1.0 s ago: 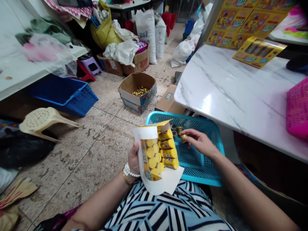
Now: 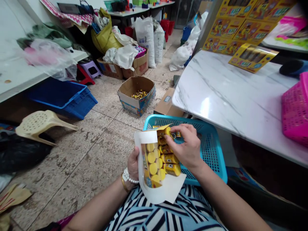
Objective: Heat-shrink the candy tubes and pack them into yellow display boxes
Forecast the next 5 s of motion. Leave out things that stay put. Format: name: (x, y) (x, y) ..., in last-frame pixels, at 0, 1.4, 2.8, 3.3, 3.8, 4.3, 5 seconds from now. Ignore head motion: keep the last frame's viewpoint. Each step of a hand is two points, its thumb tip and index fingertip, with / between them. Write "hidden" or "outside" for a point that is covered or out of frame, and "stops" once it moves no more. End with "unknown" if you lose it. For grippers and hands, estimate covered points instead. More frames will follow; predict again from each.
yellow display box with window lid: (158, 164) (156, 158) (154, 154) (156, 152) (153, 150) (150, 149) (155, 152)
yellow-capped candy tube: hidden (164, 138) (163, 134) (164, 133) (159, 128) (155, 128) (162, 131)
yellow-capped candy tube: (164, 132) (163, 129) (161, 126) (162, 125) (155, 120) (151, 120) (159, 124)
yellow-capped candy tube: hidden (171, 170) (168, 168) (169, 164) (166, 163) (164, 161) (168, 163)
yellow-capped candy tube: hidden (200, 158) (190, 149) hidden hidden hidden hidden
left hand: (137, 146)/(156, 140) (137, 146)/(154, 139) (130, 148)/(147, 137) (137, 142)/(152, 135) (130, 142)/(148, 130) (127, 141)/(143, 132) (135, 143)/(150, 135)
right hand: (168, 135)/(170, 135) (172, 176)/(171, 161) (193, 157)/(196, 151) (180, 158)/(178, 154) (173, 148)/(171, 134) unknown

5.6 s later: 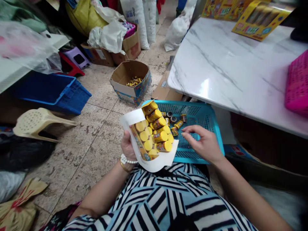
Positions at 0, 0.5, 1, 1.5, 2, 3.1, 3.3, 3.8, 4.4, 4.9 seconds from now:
yellow display box with window lid: (149, 137) (152, 138) (154, 139) (154, 139) (154, 141) (155, 141) (153, 140) (156, 141) (156, 142) (151, 138)
yellow-capped candy tube: (154, 116) (158, 117) (160, 117) (161, 117) hidden hidden hidden hidden hidden hidden
yellow-capped candy tube: (150, 107) (155, 110) (157, 109) (158, 110) hidden hidden hidden hidden hidden hidden
yellow-capped candy tube: (164, 146) (167, 148) (168, 148) (168, 148) (168, 151) (168, 150) (167, 151) (168, 151) (170, 151) (162, 151)
yellow-capped candy tube: (183, 118) (183, 118) (183, 118) (183, 118) hidden hidden (183, 117) (178, 117) (165, 116) (149, 110)
left hand: (126, 130)/(142, 120) (132, 131)/(147, 121) (132, 130)/(145, 121) (134, 131)/(147, 122) (135, 132)/(148, 122) (134, 132)/(148, 123) (132, 131)/(146, 123) (134, 131)/(148, 124) (135, 131)/(149, 125) (127, 127)/(145, 122)
right hand: (182, 137)/(183, 138) (183, 136)/(183, 130) (194, 135)/(195, 133) (198, 146)/(195, 144) (172, 136)/(174, 135) (175, 122)/(174, 114) (185, 119)/(184, 113) (185, 126)/(182, 122) (162, 121)/(166, 108) (177, 128)/(175, 119)

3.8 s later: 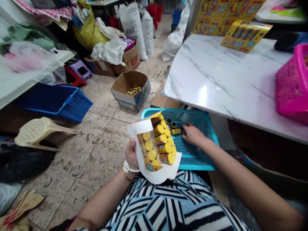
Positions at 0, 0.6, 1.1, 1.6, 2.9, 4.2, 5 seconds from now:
yellow display box with window lid: (154, 148) (155, 149) (149, 145) (153, 147) (149, 152) (147, 158) (151, 150)
yellow-capped candy tube: (167, 158) (169, 158) (161, 159) (165, 158) hidden hidden hidden
yellow-capped candy tube: (175, 123) (161, 124) (147, 118) (152, 119) (145, 123) hidden hidden
yellow-capped candy tube: (176, 132) (175, 131) (174, 130) (184, 126) hidden hidden hidden
left hand: (133, 139)/(147, 132) (134, 139)/(148, 132) (126, 135)/(143, 130) (131, 136)/(146, 130) (123, 139)/(143, 127) (127, 142)/(149, 132) (128, 136)/(149, 129)
right hand: (184, 132)/(181, 128) (159, 129)/(162, 116) (177, 134)/(174, 125) (181, 132)/(179, 123) (169, 147)/(170, 145) (153, 166)/(146, 153) (175, 129)/(174, 126)

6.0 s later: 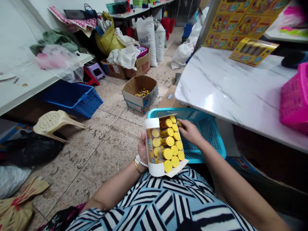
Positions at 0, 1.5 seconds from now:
right hand: (179, 127)/(175, 120) (192, 140)/(190, 134)

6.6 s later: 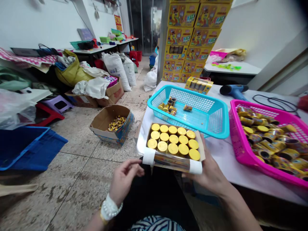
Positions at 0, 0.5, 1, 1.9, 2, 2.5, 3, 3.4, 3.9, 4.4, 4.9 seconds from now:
yellow display box with window lid: (173, 148) (169, 132) (171, 142) (172, 141) (172, 142) (173, 144) (175, 148) (172, 141) (175, 133) (174, 134) (173, 136)
left hand: (140, 164)/(142, 162) (143, 128)/(150, 123) (157, 136)/(155, 123) (155, 130)/(164, 122) (156, 129)/(163, 122) (154, 120)/(158, 122) (156, 124)/(155, 121) (151, 121)/(159, 119) (163, 138)/(159, 123) (159, 125)/(159, 118) (164, 134)/(158, 122)
right hand: (183, 171)/(201, 133) (189, 123)/(192, 96) unknown

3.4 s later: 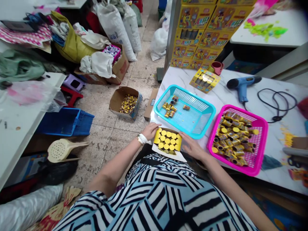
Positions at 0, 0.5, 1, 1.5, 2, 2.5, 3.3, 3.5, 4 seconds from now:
yellow display box with window lid: (167, 142) (169, 138) (169, 138) (168, 139) (168, 140) (168, 139) (167, 138) (167, 141) (161, 138)
left hand: (156, 130)/(161, 127) (162, 143)/(161, 133) (161, 132)/(161, 127) (163, 138)/(161, 128) (162, 136)/(161, 130) (163, 131)/(163, 129) (161, 127)/(161, 128) (161, 127)/(159, 130) (159, 125)/(158, 129)
right hand: (183, 146)/(179, 134) (180, 147)/(181, 132) (179, 140)/(181, 131) (178, 141)/(179, 132) (179, 140)/(178, 134) (179, 135)/(177, 132) (180, 132)/(179, 131) (179, 133)/(178, 133) (167, 147)/(165, 133)

